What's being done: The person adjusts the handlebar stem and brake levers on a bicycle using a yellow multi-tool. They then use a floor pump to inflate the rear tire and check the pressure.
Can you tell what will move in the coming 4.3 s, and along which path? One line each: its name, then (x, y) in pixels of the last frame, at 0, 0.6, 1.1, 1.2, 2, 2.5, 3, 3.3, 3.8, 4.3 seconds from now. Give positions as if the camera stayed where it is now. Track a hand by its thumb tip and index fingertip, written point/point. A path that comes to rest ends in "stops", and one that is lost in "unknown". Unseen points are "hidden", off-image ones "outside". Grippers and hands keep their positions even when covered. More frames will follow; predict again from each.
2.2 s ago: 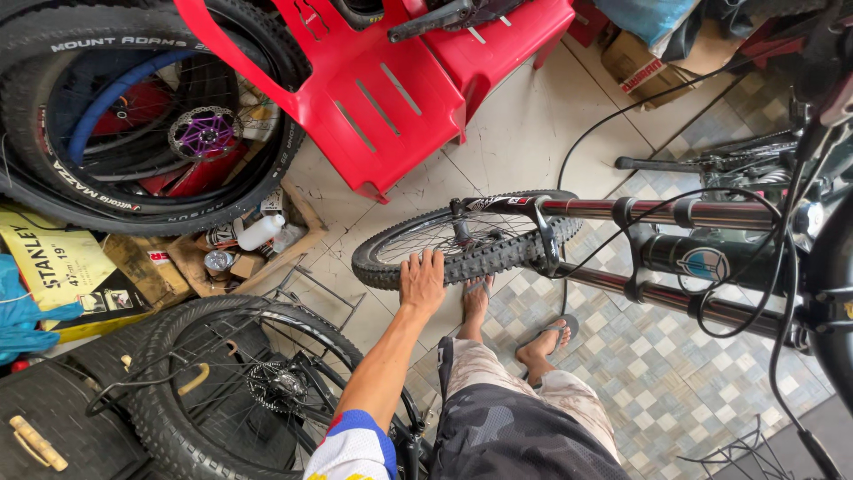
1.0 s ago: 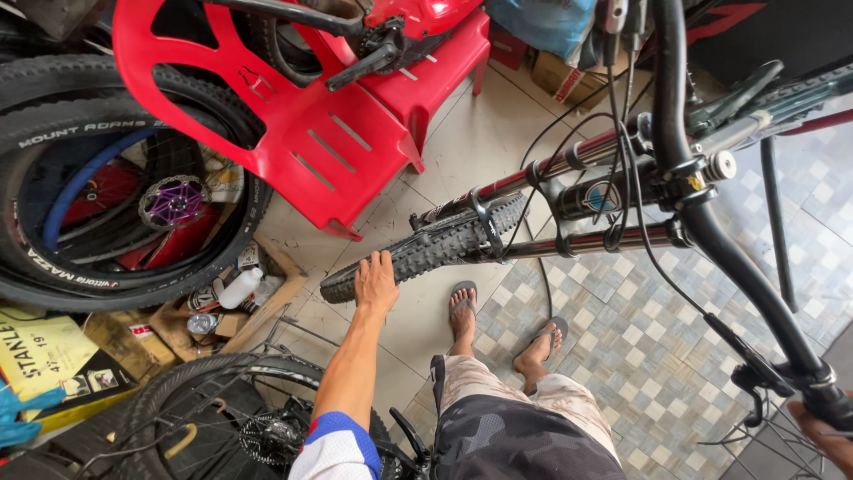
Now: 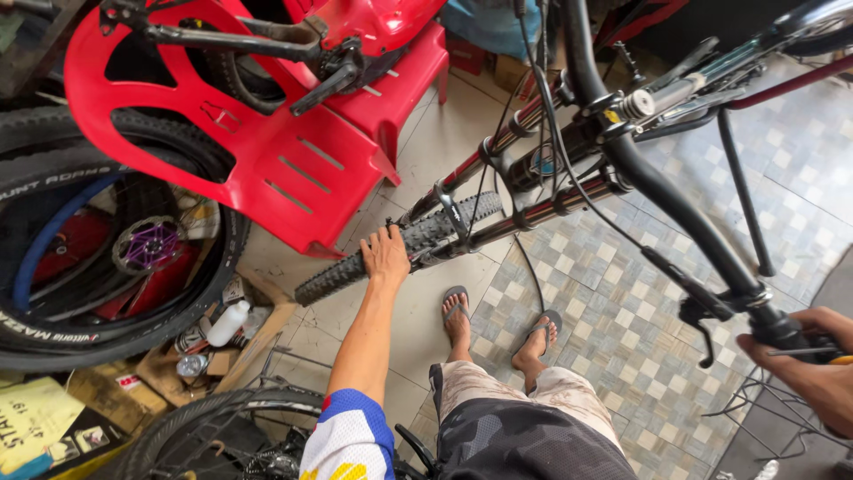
green mountain bike: (633, 127) (612, 149) (656, 169) (674, 174) outside stops
yellow multi-tool: (840, 359) outside outside outside hidden hidden outside hidden hidden hidden
left hand: (399, 253)/(392, 228) (411, 247)/(394, 209) (482, 292)/(465, 257) (500, 307)/(483, 275) outside outside outside outside outside outside
right hand: (743, 350)/(775, 342) (676, 340)/(706, 345) (664, 346)/(655, 339) (681, 351)/(664, 342) outside outside outside outside outside unknown

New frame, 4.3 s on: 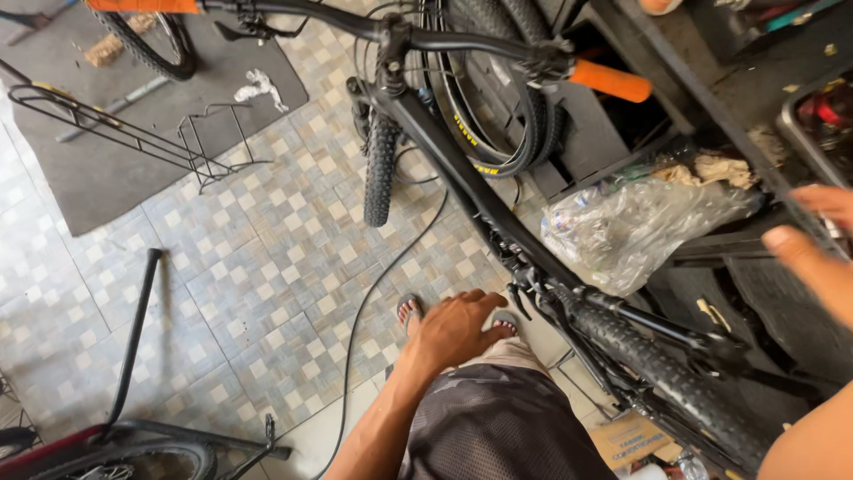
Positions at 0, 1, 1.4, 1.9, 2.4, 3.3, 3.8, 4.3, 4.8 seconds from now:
metal air blow gun: hidden (379, 226) (379, 258) (307, 282) (328, 154) (618, 28) (727, 7) hidden hidden
black air hose: (363, 307) (363, 307) (214, 310) (241, 257) (189, 122) outside (569, 153) (566, 44) hidden
blue tire inflator with pressure gauge: outside outside outside outside outside outside outside outside (487, 22)
left hand: (507, 329)/(502, 302) (321, 344)/(313, 344) (265, 376)/(254, 387) (321, 325)/(312, 317) (346, 209)/(343, 196) (577, 117)/(567, 123) (512, 216)/(507, 216) (485, 161)/(476, 161) outside

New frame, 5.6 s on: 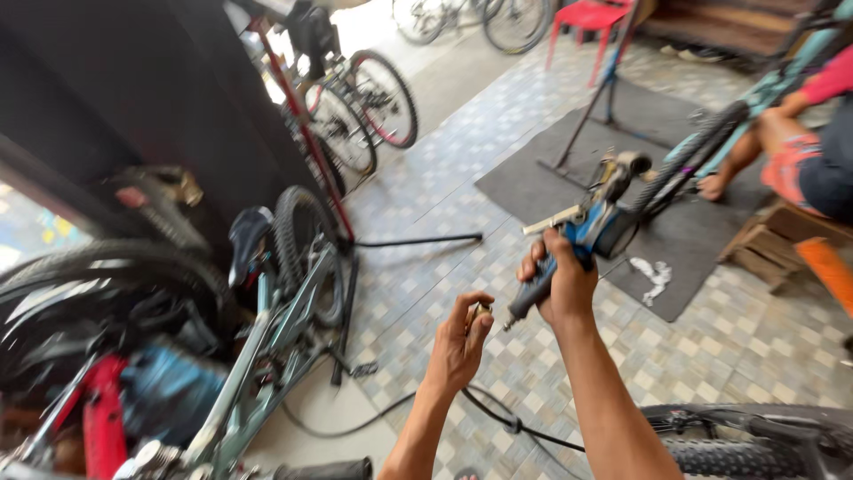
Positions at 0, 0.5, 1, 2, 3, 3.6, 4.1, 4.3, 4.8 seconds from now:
black air hose: (507, 421) (461, 318) (502, 237) (412, 171) (397, 62) (410, 20) (420, 33) (415, 44) (347, 93)
blue tire inflator with pressure gauge: (586, 233) (497, 144) (507, 102) (432, 100) (482, 20) outside outside outside (342, 68)
red and black bike repair stand: (309, 140) (309, 140) (309, 140) (309, 140) (258, 88) (281, 62) (317, 13) outside (351, 72)
left hand: (489, 312)/(486, 300) (430, 238)/(427, 237) (474, 179)/(469, 183) (402, 143)/(405, 150) outside/(273, 2) outside outside outside (309, 89)/(309, 94)
right hand: (550, 235)/(546, 242) (455, 133)/(455, 151) (482, 82)/(484, 100) (392, 84)/(386, 74) (454, 11)/(455, 8) outside outside (430, 5)/(429, 7) (349, 74)/(347, 73)

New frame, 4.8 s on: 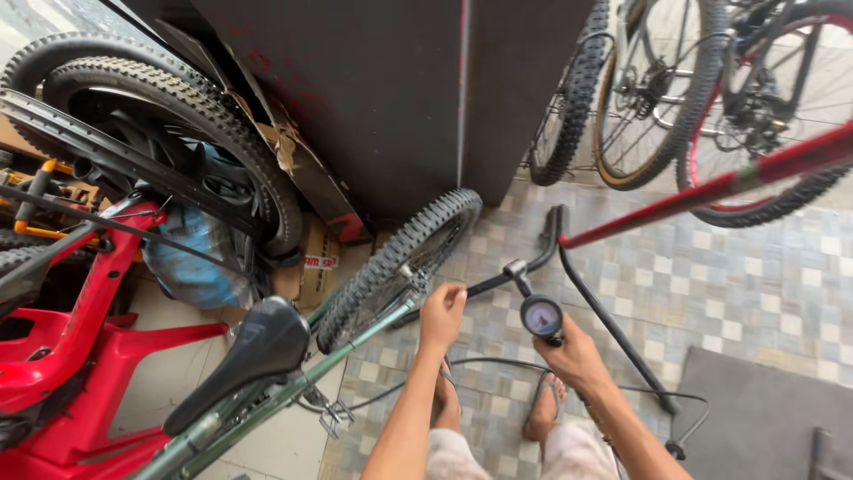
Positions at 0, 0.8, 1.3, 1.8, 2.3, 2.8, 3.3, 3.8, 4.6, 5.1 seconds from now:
black air hose: (500, 361) (375, 394) (311, 411) (326, 408) (320, 415) (327, 413) (327, 415) (323, 416) (319, 414) (315, 411)
blue tire inflator with pressure gauge: (540, 317) (470, 273) (477, 288) (481, 281) (472, 276) (474, 277) (477, 281) (479, 280) (461, 277) (445, 280)
left hand: (465, 289)/(464, 285) (420, 235)/(421, 229) (424, 241)/(424, 236) (422, 240)/(423, 234) (414, 240)/(429, 244) (419, 243)/(426, 237) (417, 238)/(426, 238) (416, 239)/(427, 241) (420, 258)/(438, 256) (415, 255)/(428, 263)
right hand: (539, 336)/(547, 315) (470, 293)/(467, 295) (476, 306)/(468, 306) (478, 300)/(471, 303) (470, 297)/(464, 299) (472, 302)/(468, 300) (473, 305)/(472, 300) (476, 306)/(474, 300) (474, 298)/(474, 271) (462, 299)/(458, 266)

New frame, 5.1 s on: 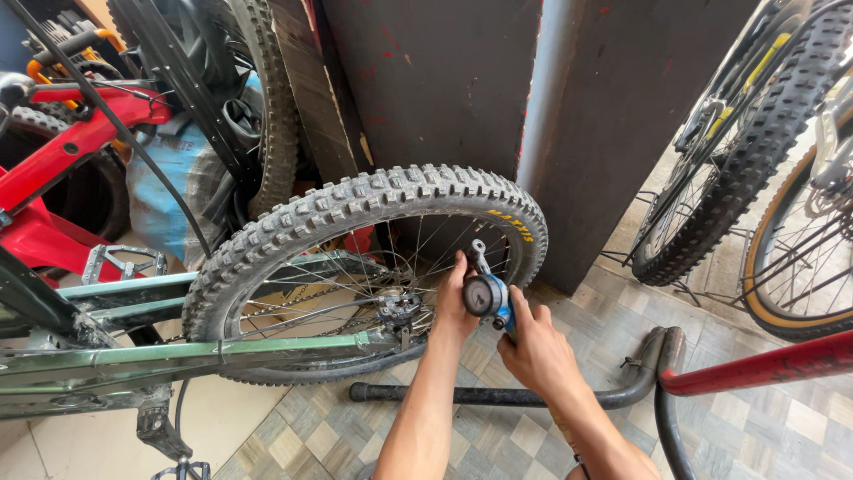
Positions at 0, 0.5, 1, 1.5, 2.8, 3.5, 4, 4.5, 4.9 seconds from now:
black air hose: (180, 407) (586, 453) (592, 462) (586, 464) (594, 467) (591, 471) (578, 474) stops
blue tire inflator with pressure gauge: (488, 299) (498, 282) stops
left hand: (457, 253)/(470, 271) (455, 241)/(463, 268) (463, 239)/(469, 249) stops
right hand: (505, 340)/(517, 286) (495, 323)/(497, 323) (499, 321)/(492, 321) (489, 314)/(500, 330) (489, 313)/(504, 330) (487, 313)/(502, 330) (486, 316)/(489, 324) (484, 313)/(496, 327) (483, 313)/(498, 328)

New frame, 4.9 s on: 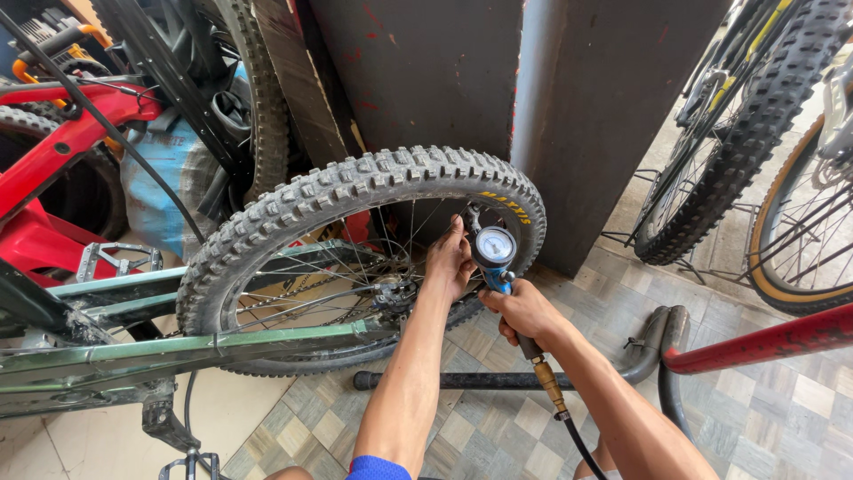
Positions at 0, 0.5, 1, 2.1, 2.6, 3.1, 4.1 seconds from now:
black air hose: (581, 449) (581, 447) (580, 445) (598, 458) outside (435, 479) outside
blue tire inflator with pressure gauge: (494, 256) (495, 256) (495, 256) (488, 280) (563, 378) (560, 370) (553, 373)
left hand: (457, 216)/(466, 230) (456, 216)/(467, 231) (457, 217)/(468, 230) (453, 258)/(462, 273) (469, 209)/(421, 160) (424, 203)/(361, 177) (439, 184)/(395, 168)
right hand: (481, 292)/(496, 307) (481, 292)/(497, 309) (481, 292)/(497, 308) (485, 318)/(492, 325) (550, 404)/(545, 411) (548, 398)/(549, 410) (542, 399)/(545, 409)

